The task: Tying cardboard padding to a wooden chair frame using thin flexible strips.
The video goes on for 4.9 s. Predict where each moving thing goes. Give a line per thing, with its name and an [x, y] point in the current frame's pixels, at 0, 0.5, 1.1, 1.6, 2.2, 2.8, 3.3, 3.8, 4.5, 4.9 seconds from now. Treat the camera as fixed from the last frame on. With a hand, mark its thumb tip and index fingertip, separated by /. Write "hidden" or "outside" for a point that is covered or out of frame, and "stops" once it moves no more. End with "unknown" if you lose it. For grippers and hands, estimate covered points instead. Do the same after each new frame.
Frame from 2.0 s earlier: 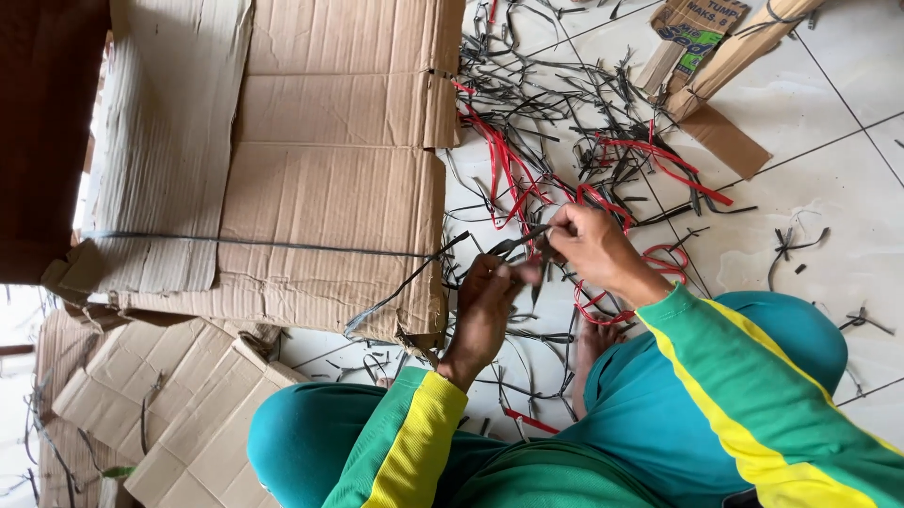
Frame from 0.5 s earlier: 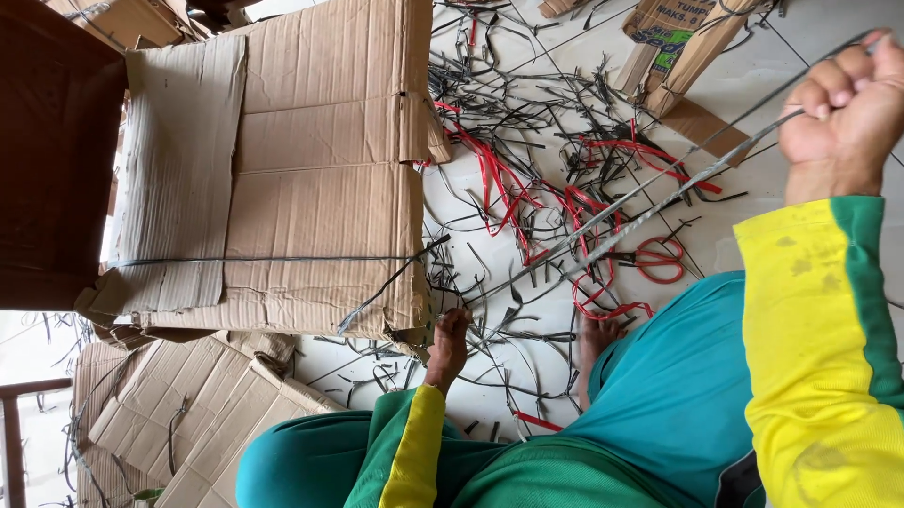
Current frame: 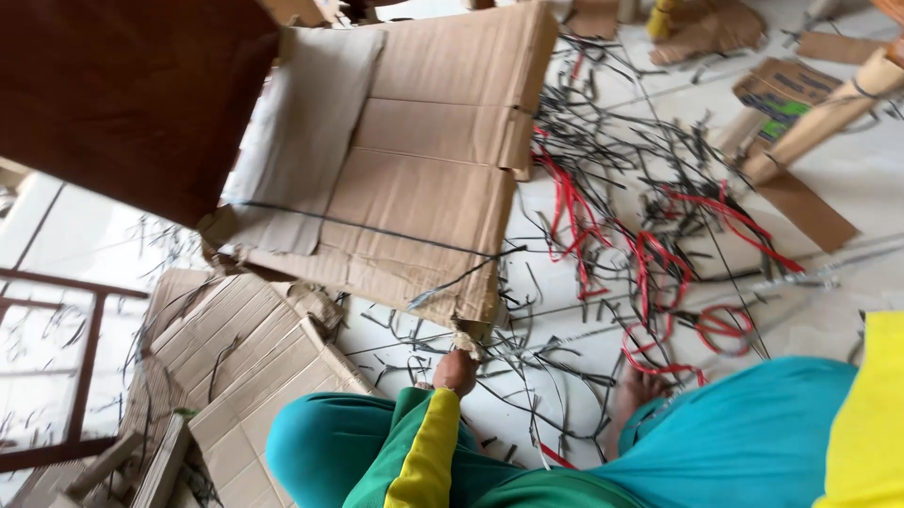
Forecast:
wooden chair with cardboard-padded seat: [350, 155] [350, 155] [350, 155] [350, 155] [350, 155] [334, 168] [363, 194] [359, 192] [352, 203] [370, 192]
long black plastic tying strip: [692, 308] [736, 275] [634, 251] [623, 234] [419, 248] [448, 178] [398, 196] [440, 187] [457, 210] [475, 198]
left hand: [479, 365]/[472, 370] [517, 357]/[512, 363] [603, 294]/[610, 313] [403, 293]/[406, 295] [335, 246]/[337, 241] [286, 240]/[311, 253] [351, 304]/[371, 301] [342, 313]/[358, 322] [226, 324]/[240, 306] [245, 321]/[267, 305]

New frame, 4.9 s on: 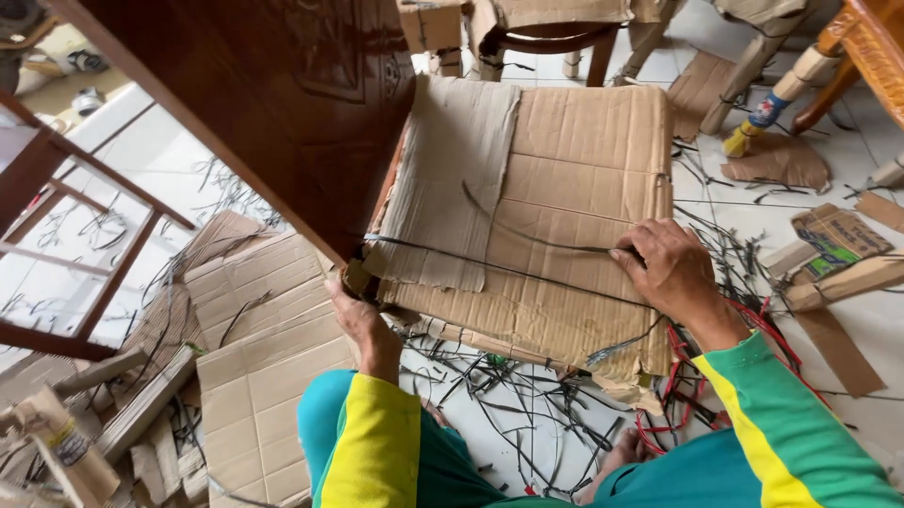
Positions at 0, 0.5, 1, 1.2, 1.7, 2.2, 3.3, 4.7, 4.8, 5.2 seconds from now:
wooden chair with cardboard-padded seat: [494, 209] [485, 210] [476, 210] [482, 215] [473, 212] [473, 209] [518, 204] stops
long black plastic tying strip: [593, 250] [594, 246] [506, 212] [508, 174] [539, 221] [528, 226] [428, 221] [529, 224] stops
left hand: [328, 281]/[346, 273] [322, 283]/[338, 270] [318, 287]/[333, 270] [326, 294]/[345, 268] [313, 288]/[335, 269] [309, 297]/[349, 278] [362, 242]/[369, 243] [390, 349]/[393, 355] [400, 355]/[403, 362] [383, 333]/[391, 341]
right hand: [612, 252]/[620, 245] [514, 258]/[513, 258] [521, 207]/[526, 205] [529, 163]/[532, 166] [451, 206]/[452, 206] [442, 210]/[444, 205] [440, 213]/[446, 212] [441, 379]/[434, 374] [408, 361]/[411, 375] [392, 385]/[397, 389]

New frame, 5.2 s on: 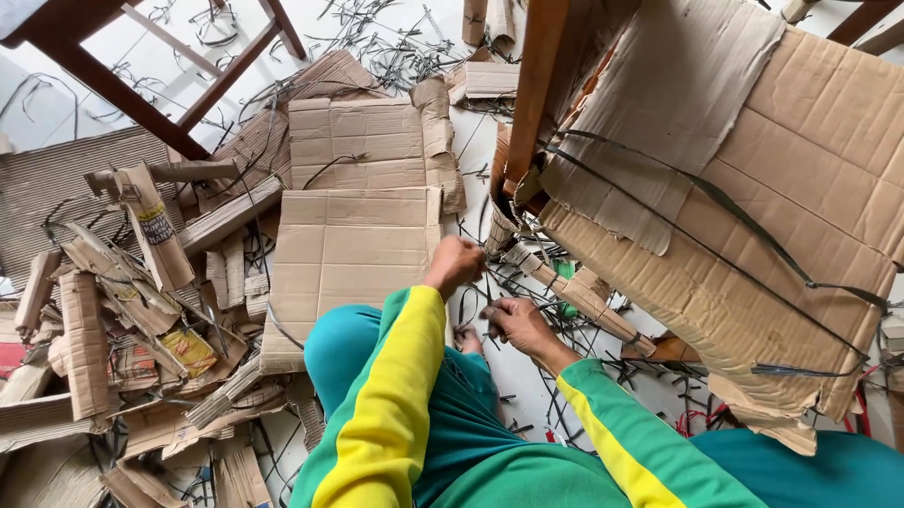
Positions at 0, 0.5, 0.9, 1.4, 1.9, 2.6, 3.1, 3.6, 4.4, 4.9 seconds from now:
long black plastic tying strip: [713, 195] [733, 195] [736, 198] [731, 193] [721, 200] [701, 243] [680, 239] [715, 226] [703, 230] [757, 234]
left hand: [482, 252]/[486, 263] [456, 177]/[459, 169] [501, 193]/[506, 189] [516, 197]/[514, 201] [528, 258]/[532, 268] [677, 330]/[672, 334] [706, 363]/[697, 368] [683, 353]/[671, 358] [686, 388]/[662, 390] [774, 363]/[755, 366]
right hand: [485, 309]/[485, 313] [544, 330]/[536, 327] [565, 292]/[565, 286] [547, 249]/[541, 252] [587, 285]/[571, 294] [701, 401]/[685, 409] [896, 400]/outside [831, 341]/[809, 322] [826, 314]/[804, 300] outside

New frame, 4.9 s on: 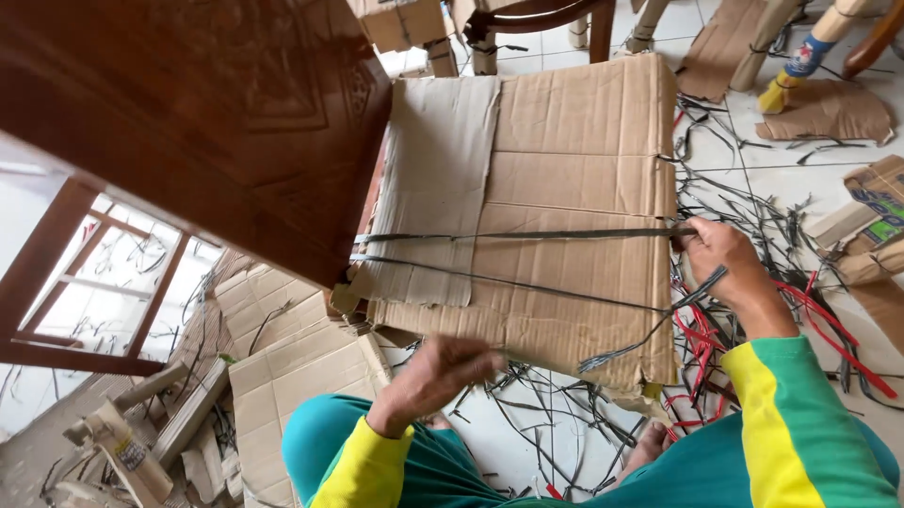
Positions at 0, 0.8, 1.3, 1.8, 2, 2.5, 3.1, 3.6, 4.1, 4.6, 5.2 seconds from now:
long black plastic tying strip: [537, 234] [538, 229] [536, 201] [550, 175] [552, 173] [547, 177] [548, 162] [551, 157] [552, 139] [534, 147] [541, 156]
left hand: [503, 364]/[503, 370] [405, 239]/[376, 232] [396, 210]/[390, 184] [420, 171]/[397, 156] [464, 186]/[424, 139] [462, 207]/[464, 164] [441, 177]/[423, 168] [426, 152]/[403, 156] [424, 148]/[407, 144] [516, 201]/[510, 172] [655, 370]/[626, 366]
right hand: [691, 243]/[679, 243] [681, 234]/[681, 237] [688, 219]/[681, 222] [685, 184]/[676, 195] [687, 184]/[677, 197] [690, 189]/[684, 189] [686, 169]/[672, 186] [686, 161]/[680, 176] [693, 143]/[678, 165] [696, 142]/[684, 160] [685, 169]/[683, 166]

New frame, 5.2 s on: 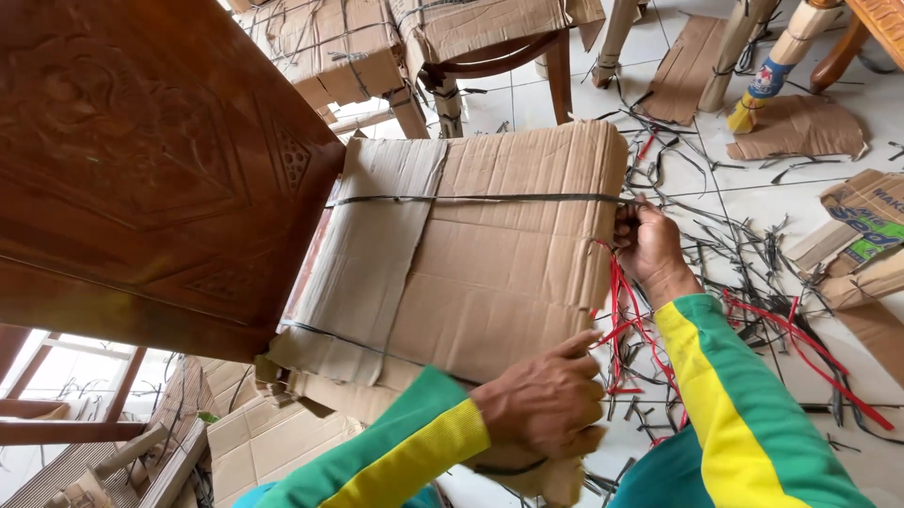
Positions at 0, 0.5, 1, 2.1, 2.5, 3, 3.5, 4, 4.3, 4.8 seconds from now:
wooden chair with cardboard-padded seat: [417, 275] [367, 300] [355, 309] [354, 283] stops
long black plastic tying strip: [494, 198] [463, 236] [455, 253] [452, 252] [453, 241] [479, 249] [478, 250] [477, 249] [470, 246] [451, 251]
left hand: [593, 434]/[568, 428] [455, 502]/outside [538, 297]/[542, 277] [341, 188]/[331, 178] [515, 305]/[515, 261] [550, 291]/[553, 293] [577, 309]/[561, 304] [564, 287]/[567, 283] [552, 289]/[557, 278] [533, 298]/[526, 291]
right hand: [637, 203]/[634, 200] [576, 286]/[571, 299] [568, 297]/[563, 323] [547, 318]/[548, 348] [557, 301]/[560, 335] [564, 295]/[558, 322] [594, 281]/[591, 304] [645, 253]/[632, 284] [658, 294]/[656, 322] [641, 350]/[650, 356]

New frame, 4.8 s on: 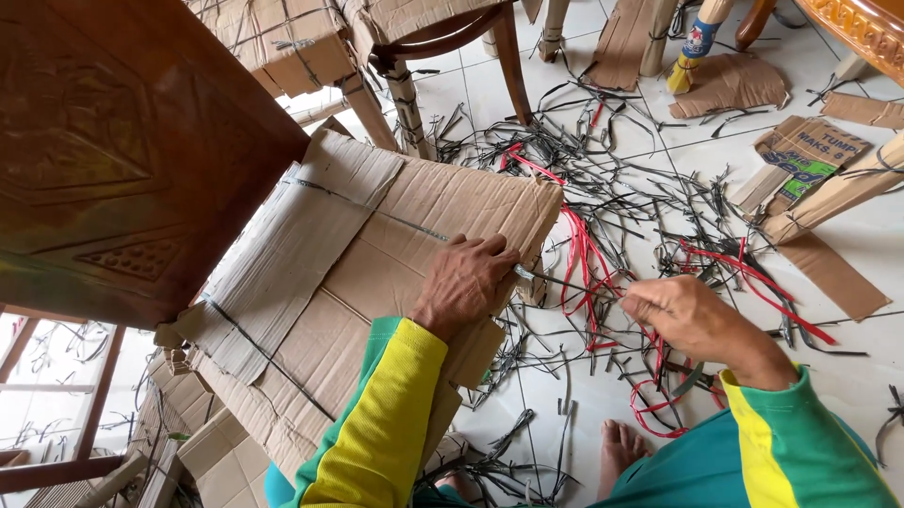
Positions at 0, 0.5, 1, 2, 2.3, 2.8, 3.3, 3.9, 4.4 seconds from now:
long black plastic tying strip: [431, 233] [423, 236] [424, 233] [437, 248] [416, 241] [416, 242] [424, 236] [413, 224] [416, 221]
left hand: [518, 271]/[511, 265] [516, 274]/[509, 267] [514, 268]/[503, 266] [426, 226]/[422, 238] [332, 204]/[294, 212] [301, 189]/[282, 183] [381, 214]/[365, 197] [507, 261]/[511, 263] [509, 255]/[508, 257]
right hand: [629, 309]/[637, 315] [660, 304]/[659, 310] [633, 314]/[650, 331] [503, 269]/[509, 272] [500, 278]/[505, 282] [495, 281]/[498, 278] [504, 267]/[504, 273] [520, 260]/[532, 257] [523, 257]/[518, 265]

